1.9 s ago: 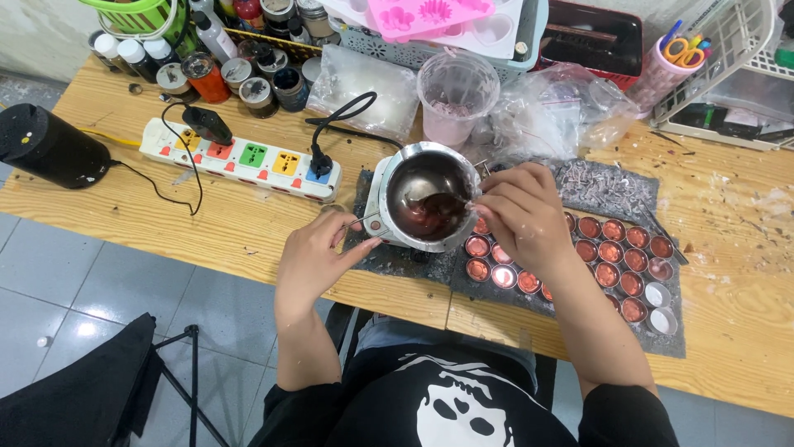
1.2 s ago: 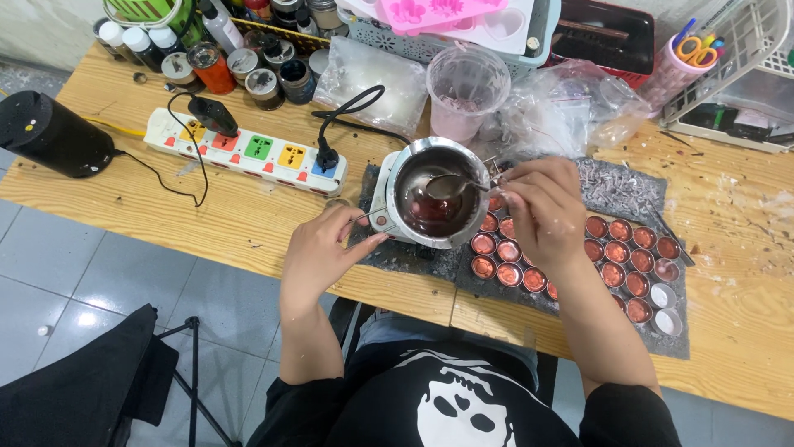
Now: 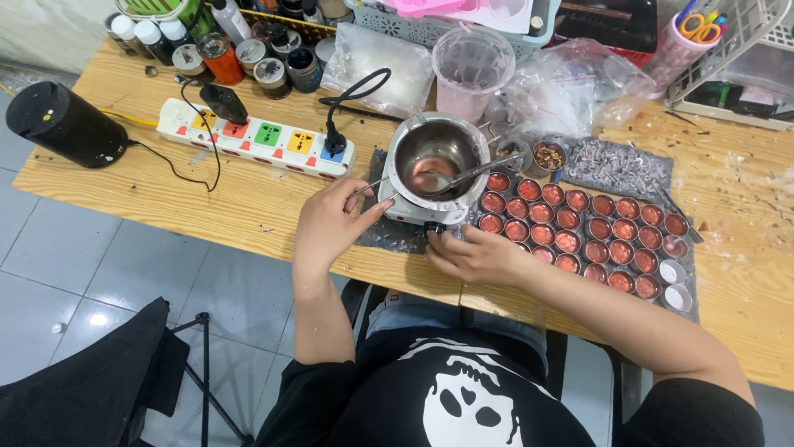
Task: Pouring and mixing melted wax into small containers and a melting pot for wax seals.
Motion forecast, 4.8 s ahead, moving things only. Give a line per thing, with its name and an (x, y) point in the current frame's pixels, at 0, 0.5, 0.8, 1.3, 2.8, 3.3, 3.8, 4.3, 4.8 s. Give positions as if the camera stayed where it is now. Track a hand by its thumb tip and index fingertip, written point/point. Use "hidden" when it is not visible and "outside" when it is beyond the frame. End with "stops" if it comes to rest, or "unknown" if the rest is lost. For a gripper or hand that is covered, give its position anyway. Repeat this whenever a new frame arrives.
right hand: (455, 256)/(429, 243) (454, 261)/(435, 251) (474, 246)/(478, 235) (460, 172)/(452, 150) (531, 61)/(524, 59) (485, 95)/(483, 97) (484, 95)/(486, 98) (486, 95)/(478, 95) (478, 46)/(480, 27)

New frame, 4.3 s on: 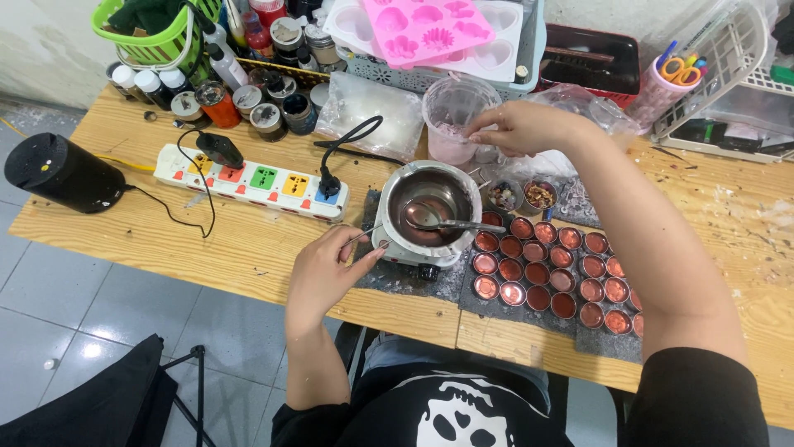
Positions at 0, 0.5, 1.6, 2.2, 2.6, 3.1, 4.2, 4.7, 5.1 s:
metal spoon: (457, 225) (457, 225) (457, 225) (453, 228) (449, 219) (457, 209) (451, 225) (457, 205) (456, 205)
right hand: (477, 141)/(469, 140) (468, 96)/(470, 78) (448, 202)/(435, 190) (486, 241)/(489, 219) (472, 221)/(469, 213) (495, 221)/(486, 212) (481, 231)/(471, 221) (487, 221)/(480, 211) (481, 205)/(474, 199)

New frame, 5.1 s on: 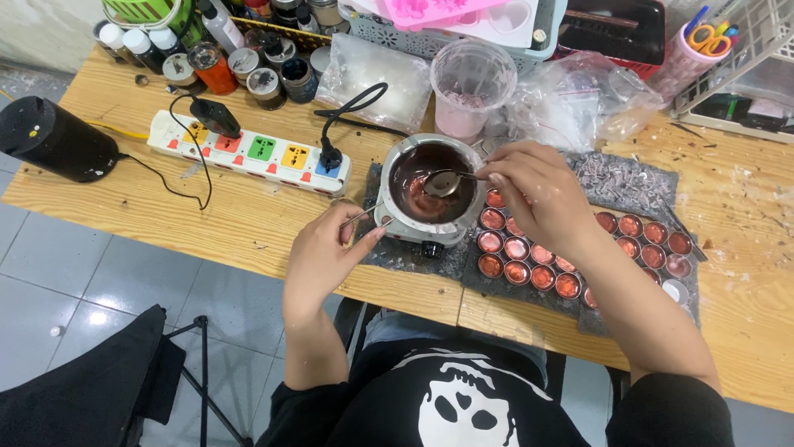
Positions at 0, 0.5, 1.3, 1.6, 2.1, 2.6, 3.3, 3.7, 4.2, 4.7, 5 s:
steel melting pot: (433, 184) (434, 187) (684, 253) (716, 267) (712, 269) (664, 234) (656, 229) (695, 257) (709, 276) (685, 250) (682, 245)
metal spoon: (468, 178) (462, 199) (769, 273) (757, 305) (741, 304) (773, 324) (787, 313) (761, 281) (726, 302) (776, 336) (787, 344)
left hand: (382, 234)/(361, 220) (399, 242)/(406, 253) (608, 291)/(602, 319) (643, 301)/(635, 328) (650, 304)/(637, 326) (613, 274)/(611, 296) (606, 270)/(603, 291) (639, 292)/(626, 316) (650, 308)/(635, 329) (631, 290)/(618, 310) (633, 283)/(613, 304)
right hand: (494, 180)/(486, 172) (490, 183)/(477, 179) outside outside outside outside outside outside outside/(787, 311) outside outside

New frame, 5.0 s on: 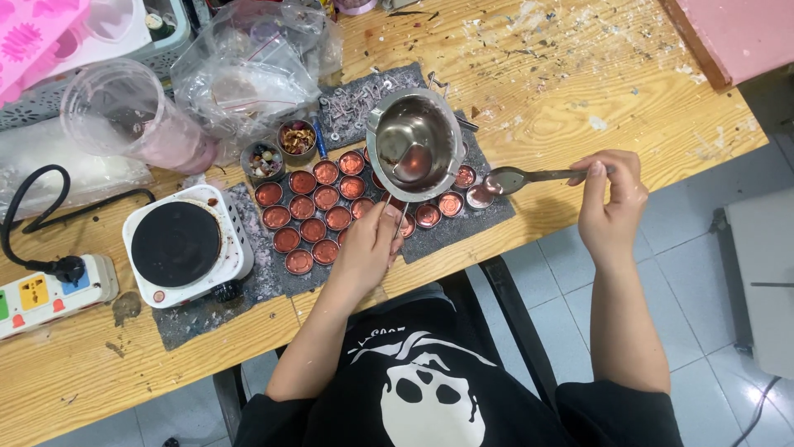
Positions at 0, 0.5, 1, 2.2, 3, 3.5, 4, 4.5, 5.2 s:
steel melting pot: (414, 144) (429, 150) (451, 159) (394, 134) (392, 130) (422, 138) (376, 133) (345, 127) (384, 133)
metal spoon: (543, 175) (525, 155) (483, 173) (539, 170) (499, 128) (453, 150) (501, 129) (512, 128) (417, 127)
left hand: (394, 207)/(400, 232) (403, 212)/(411, 235) (418, 223)/(419, 236) (373, 201)/(381, 223) (373, 197)/(379, 212) (395, 205)/(395, 220) (359, 201)/(367, 217) (333, 198)/(346, 218) (362, 202)/(368, 219)
right hand: (595, 162)/(580, 169) (594, 159)/(573, 159) (536, 149)/(521, 156) (607, 149)/(586, 156) (553, 138)/(537, 138) (500, 125)/(487, 135) (569, 109)/(553, 115) (571, 116)/(554, 121) (457, 126)/(448, 129)

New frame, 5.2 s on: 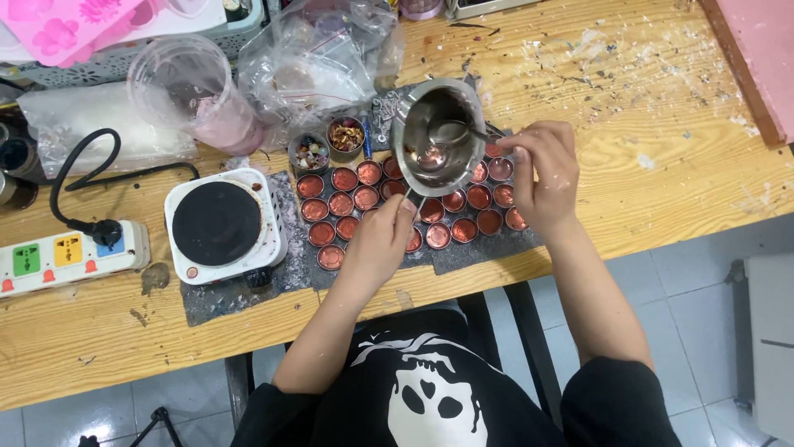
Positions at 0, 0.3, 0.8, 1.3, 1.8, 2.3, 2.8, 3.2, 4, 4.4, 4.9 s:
steel melting pot: (439, 137) (442, 135) (395, 129) (376, 126) (374, 128) (367, 130) (391, 136) (410, 141) (318, 130) (264, 148) (180, 194)
metal spoon: (480, 135) (475, 152) (537, 126) (552, 126) (526, 120) (493, 126) (454, 123) (443, 155) (489, 124) (444, 137) (385, 159)
left hand: (408, 202)/(410, 220) (411, 203)/(413, 217) (376, 196)/(382, 216) (359, 197)/(369, 218) (357, 199)/(367, 220) (352, 200)/(363, 219) (368, 204)/(377, 222) (382, 212)/(386, 221) (308, 207)/(325, 226) (260, 233)/(282, 252) (183, 287)/(216, 301)
right hand: (523, 140)/(511, 141) (537, 124)/(518, 131) (620, 109)/(597, 116) (623, 114)/(599, 118) (580, 115)/(564, 119) (537, 125)/(527, 130) (512, 136)/(497, 137) (500, 120)/(483, 132) (544, 113)/(527, 119) (469, 154)/(468, 153) (407, 180)/(410, 176)

